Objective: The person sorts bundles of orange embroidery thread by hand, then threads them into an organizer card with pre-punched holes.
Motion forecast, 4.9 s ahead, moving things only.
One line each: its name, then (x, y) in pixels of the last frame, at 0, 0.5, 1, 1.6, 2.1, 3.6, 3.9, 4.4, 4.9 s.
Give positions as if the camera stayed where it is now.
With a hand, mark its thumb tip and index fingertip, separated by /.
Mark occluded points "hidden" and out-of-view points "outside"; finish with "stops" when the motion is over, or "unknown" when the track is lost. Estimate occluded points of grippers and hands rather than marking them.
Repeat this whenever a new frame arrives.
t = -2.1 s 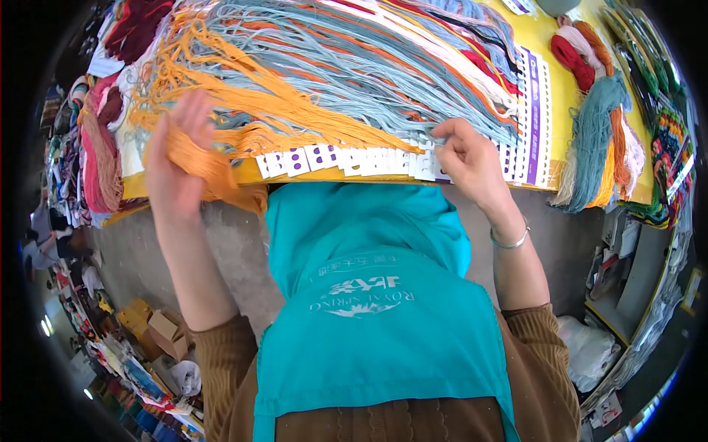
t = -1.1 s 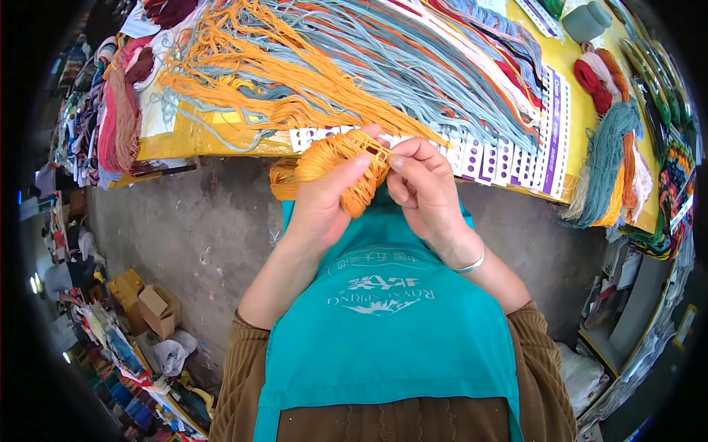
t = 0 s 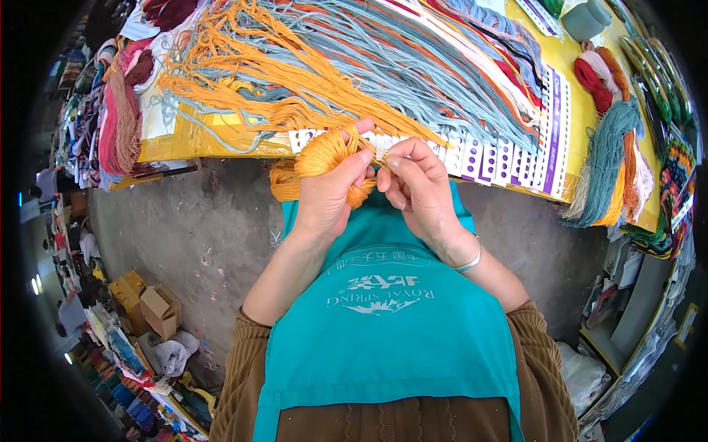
large orange thread bundle: (325, 160) (327, 159) (331, 162) (329, 160) (329, 159) (324, 167) (293, 190) (210, 217) (263, 220)
orange thread strands: hidden hidden hidden (376, 147) (372, 148) (384, 169) (402, 184) (559, 252) (526, 222)
left hand: (365, 153)/(358, 129) (366, 155)/(357, 134) (344, 140)/(380, 129) (374, 156)/(377, 129) (373, 159)/(376, 131) (368, 172)/(377, 172) (225, 156)/(222, 170) (108, 257)/(106, 247) (326, 253)/(359, 181)
right hand: (393, 158)/(392, 159) (396, 157)/(394, 157) (376, 162)/(373, 157) (387, 161)/(389, 162) (385, 165)/(386, 164) (405, 183)/(398, 182) (522, 179)/(518, 195) (648, 281)/(646, 276) (475, 218)/(486, 178)

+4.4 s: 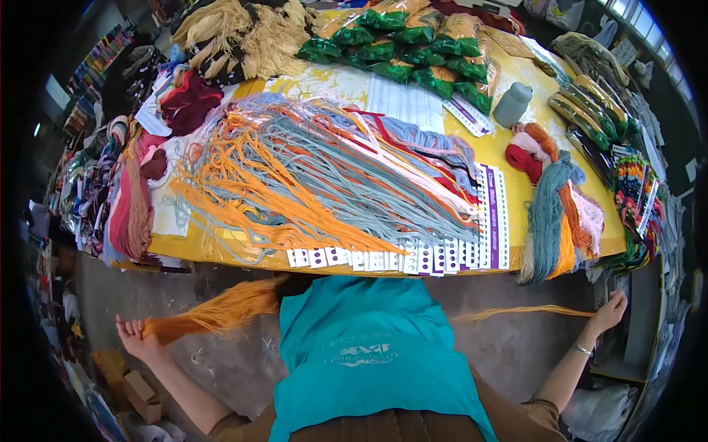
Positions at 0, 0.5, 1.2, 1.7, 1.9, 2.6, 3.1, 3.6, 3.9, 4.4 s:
large orange thread bundle: (216, 313) (283, 304) (355, 272) (365, 267) (365, 264) (364, 253) (378, 261) (343, 272) (267, 260) (253, 282)
orange thread strands: (529, 311) (476, 294) (432, 250) (442, 252) (441, 253) (414, 250) (421, 255) (370, 242) (333, 234) hidden
left hand: (118, 321)/(117, 313) (324, 324)/(342, 280) (405, 254)/(413, 254) (423, 254)/(424, 250) (426, 249)/(427, 249) (407, 245)/(409, 247) (433, 254)/(431, 264) (327, 222)/(323, 236) (209, 198)/(220, 191) (192, 246)/(206, 226)
right hand: (620, 292)/(617, 289) (427, 297)/(431, 268) (439, 255)/(439, 250) (438, 251)/(438, 250) (437, 252)/(436, 249) (428, 252)/(433, 247) (430, 251)/(432, 240) (439, 248)/(434, 240) (437, 250)/(434, 241) (537, 213)/(557, 195)

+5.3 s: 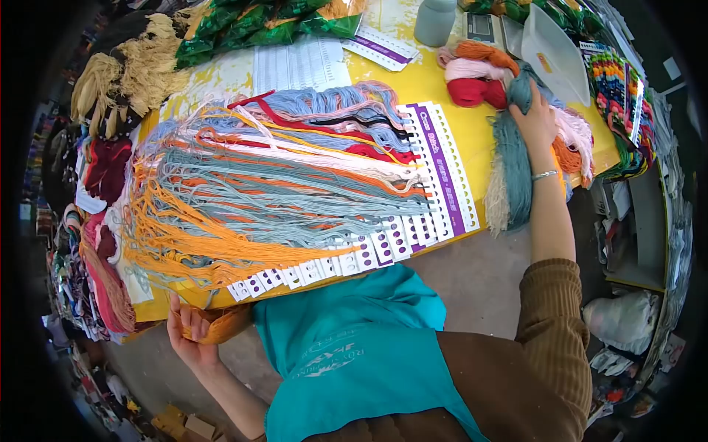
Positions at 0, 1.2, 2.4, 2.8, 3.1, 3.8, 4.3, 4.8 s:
white plastic tray: (555, 55) (578, 64) (546, 35) (564, 46) (575, 51) (583, 64) stops
bunch of teal and multicolored skeins: (518, 133) (522, 130) (522, 130) (522, 130) (522, 130) (522, 130) (500, 126) (514, 154)
left hand: (169, 314)/(175, 293) (182, 300)/(189, 281) (182, 299)/(188, 281) (180, 306)/(186, 288) (180, 302)/(187, 286) (179, 305)/(185, 288) (177, 300)/(184, 282) (172, 317)/(178, 297)
right hand: (513, 107)/(531, 79) (566, 91)/(573, 90) (505, 54)/(497, 47) (535, 69)/(521, 60) (551, 80)/(532, 61) (545, 92)/(551, 73) (485, 87)/(511, 64) (527, 105)/(538, 90)

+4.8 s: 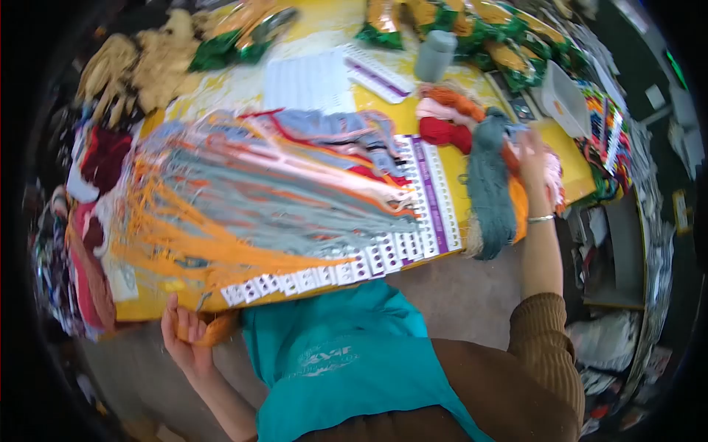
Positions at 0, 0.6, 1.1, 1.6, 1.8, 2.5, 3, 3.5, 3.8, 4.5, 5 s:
large orange thread bundle: (217, 328) (186, 348) (220, 335) (233, 333) (234, 332) (230, 325) (227, 325) (231, 326) (227, 325) (196, 348) (176, 374)
orange thread strands: hidden hidden hidden hidden hidden (269, 293) (265, 291) (268, 289) (267, 288) (304, 316) (523, 268)
left hand: (165, 313)/(174, 294) (162, 334)/(174, 308) (205, 319)/(225, 289) (225, 318)/(248, 297) (226, 316)/(249, 293) (234, 314)/(244, 292) (230, 312)/(241, 292) (232, 310)/(250, 292) (237, 314)/(244, 295) (144, 352)/(148, 362) (126, 384)/(123, 374)
right hand: (509, 139)/(519, 126) (463, 129)/(461, 111) (249, 311)/(248, 302) (248, 313)/(246, 312) (251, 317)/(249, 314) (258, 309)/(256, 311) (256, 309)/(256, 312) (253, 319)/(252, 317) (256, 312)/(258, 309) (410, 278)/(414, 290) (552, 243)/(553, 230)

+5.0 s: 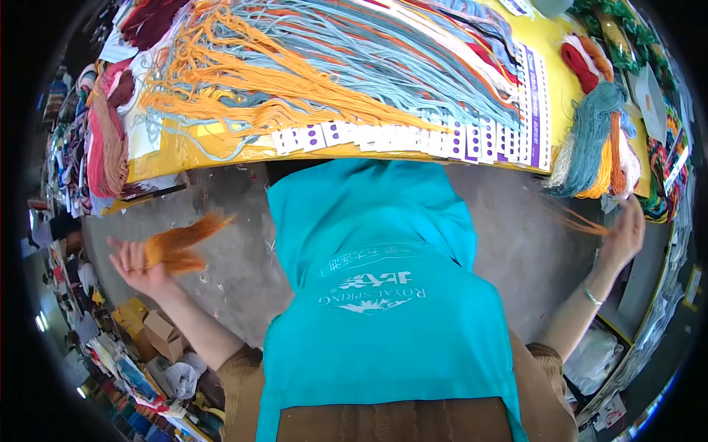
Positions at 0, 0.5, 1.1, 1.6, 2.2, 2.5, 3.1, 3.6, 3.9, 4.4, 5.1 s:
large orange thread bundle: (179, 243) (365, 180) (396, 146) (405, 146) (401, 142) (403, 132) (412, 144) (355, 157) (244, 138) (320, 174) (326, 168)
orange thread strands: (586, 224) (438, 177) (474, 127) (480, 136) (482, 137) (445, 134) (458, 134) (393, 120) (359, 104) hidden hidden
left hand: (113, 255)/(112, 242) (440, 185)/(448, 171) (462, 132)/(464, 130) (483, 141)/(476, 134) (476, 131)/(473, 134) (463, 127)/(462, 131) (487, 140)/(483, 151) (300, 87)/(297, 112) (168, 55)/(185, 44) (280, 127)/(333, 100) (356, 150)/(377, 125)
right hand: (629, 206)/(631, 195) (458, 192)/(454, 145) (503, 133)/(501, 128) (493, 133)/(494, 130) (492, 133)/(490, 129) (484, 136)/(486, 130) (489, 129)/(485, 117) (494, 129)/(485, 116) (489, 131)/(482, 120) (431, 140)/(427, 132) (377, 155)/(376, 156)

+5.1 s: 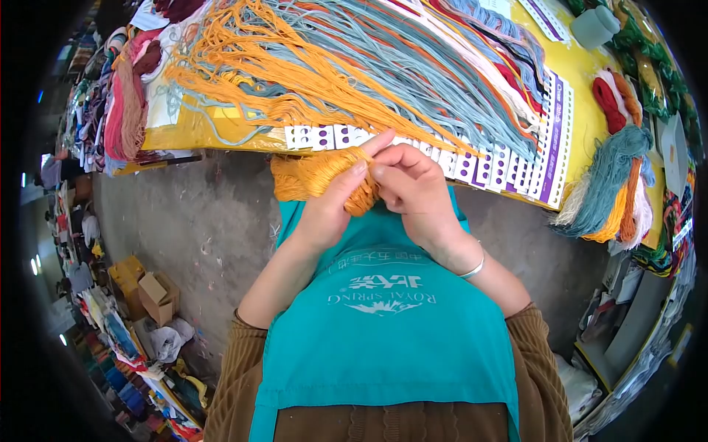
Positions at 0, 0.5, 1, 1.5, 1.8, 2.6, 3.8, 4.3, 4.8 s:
orange thread strands: hidden (365, 148) (364, 149) (365, 151) (363, 150) (367, 155) (379, 157) stops
left hand: (357, 162)/(385, 137) (363, 162)/(370, 133) (367, 163)/(366, 132) (367, 164)/(367, 132) (367, 165)/(367, 133) (369, 168)/(372, 138) (361, 161)/(386, 144) stops
right hand: (379, 169)/(378, 170) (383, 167)/(387, 168) (384, 167)/(387, 168) (388, 165)/(389, 164) (382, 169)/(385, 169) (389, 166)/(389, 164) (393, 173)/(384, 175) stops

